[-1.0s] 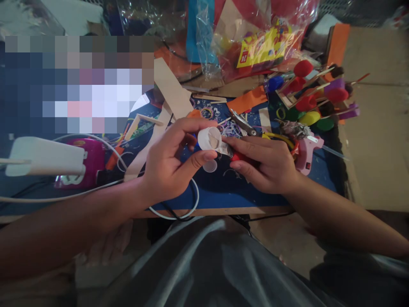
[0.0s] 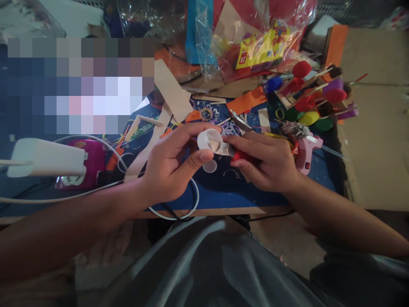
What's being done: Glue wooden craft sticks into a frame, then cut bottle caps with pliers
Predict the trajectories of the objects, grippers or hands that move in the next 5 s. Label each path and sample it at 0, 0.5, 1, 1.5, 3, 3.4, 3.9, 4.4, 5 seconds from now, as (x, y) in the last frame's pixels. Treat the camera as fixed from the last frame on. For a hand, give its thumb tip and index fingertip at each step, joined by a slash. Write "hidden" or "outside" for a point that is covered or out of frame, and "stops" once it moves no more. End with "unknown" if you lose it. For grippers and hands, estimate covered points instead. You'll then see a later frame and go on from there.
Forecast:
left hand: (215, 157)/(222, 135) (211, 156)/(219, 127) (217, 160)/(226, 135) (219, 168)/(216, 130) (220, 162)/(214, 128) (216, 157)/(213, 129) (219, 160)/(221, 137) (222, 164)/(213, 127) (216, 142)/(213, 133)

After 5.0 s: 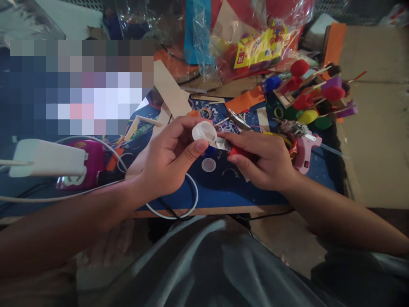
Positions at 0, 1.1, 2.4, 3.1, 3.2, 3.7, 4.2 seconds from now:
white bottle cap: (204, 133) (205, 131) (203, 134) (191, 132) (191, 130) (215, 166) (208, 163)
red utility knife: (234, 149) (234, 148) (247, 129) (240, 131) stops
left hand: (213, 141)/(210, 132) (219, 147)/(205, 130) (200, 144)/(202, 128) (190, 141)/(193, 129) (190, 141)/(195, 130) (212, 171)/(216, 161) (204, 167)/(210, 158)
right hand: (227, 160)/(212, 137) (226, 159)/(213, 138) (235, 137)/(229, 116) (228, 142)/(228, 119) stops

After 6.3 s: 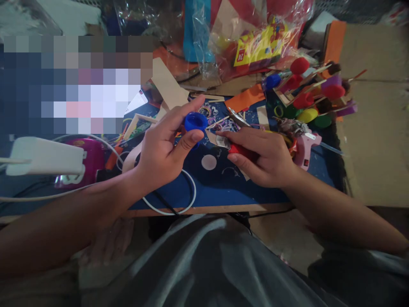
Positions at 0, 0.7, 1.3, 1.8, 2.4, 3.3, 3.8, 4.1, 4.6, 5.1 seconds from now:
left hand: (207, 133)/(206, 102) (210, 133)/(212, 101) (208, 140)/(217, 107) (201, 138)/(211, 100) (196, 130)/(206, 109) (202, 132)/(210, 109) (203, 138)/(216, 106) (203, 139)/(216, 105) (205, 135)/(211, 108) (204, 135)/(211, 107)

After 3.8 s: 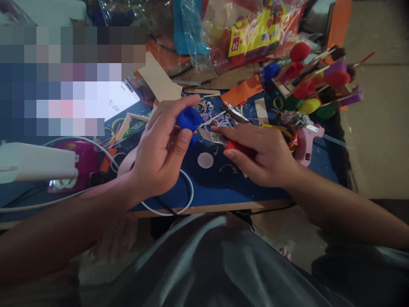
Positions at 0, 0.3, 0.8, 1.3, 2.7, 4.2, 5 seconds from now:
blue bottle cap: (189, 119) (188, 120) (187, 121) (188, 120) (193, 128) (198, 135) (199, 131)
left hand: (193, 137)/(206, 101) (194, 138)/(205, 100) (195, 133)/(201, 104) (194, 133)/(201, 103) (199, 140)/(212, 111) (202, 151)/(211, 123) (205, 161)/(215, 117)

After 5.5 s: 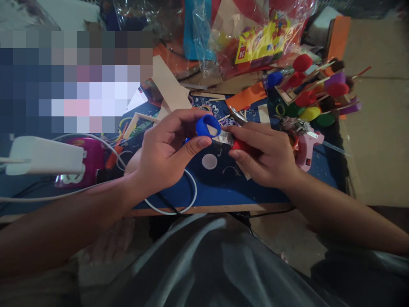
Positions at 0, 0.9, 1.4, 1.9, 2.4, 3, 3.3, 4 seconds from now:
left hand: (213, 148)/(213, 117) (211, 150)/(218, 121) (213, 151)/(219, 123) (211, 149)/(212, 117) (213, 152)/(218, 122) (217, 168)/(213, 111) (214, 156)/(211, 118) (216, 149)/(223, 123)

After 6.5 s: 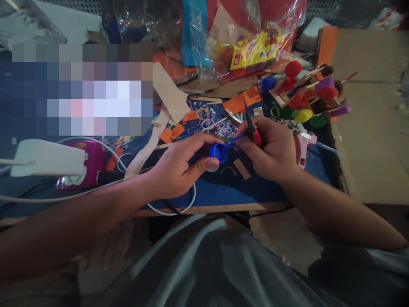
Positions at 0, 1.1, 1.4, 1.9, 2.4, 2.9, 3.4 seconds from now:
blue bottle cap: (219, 153) (208, 144) (203, 141) stops
red utility knife: (256, 135) (235, 150) stops
left hand: (222, 166)/(223, 147) (208, 147)/(219, 138) (203, 145)/(210, 132) (200, 137)/(205, 133) (213, 150)/(211, 135) (214, 144)/(212, 130) (219, 156)/(210, 132)
right hand: (233, 138)/(236, 139) (218, 164)/(217, 147) (218, 163)/(216, 147) (218, 170)/(215, 149) (218, 163)/(216, 145) stops

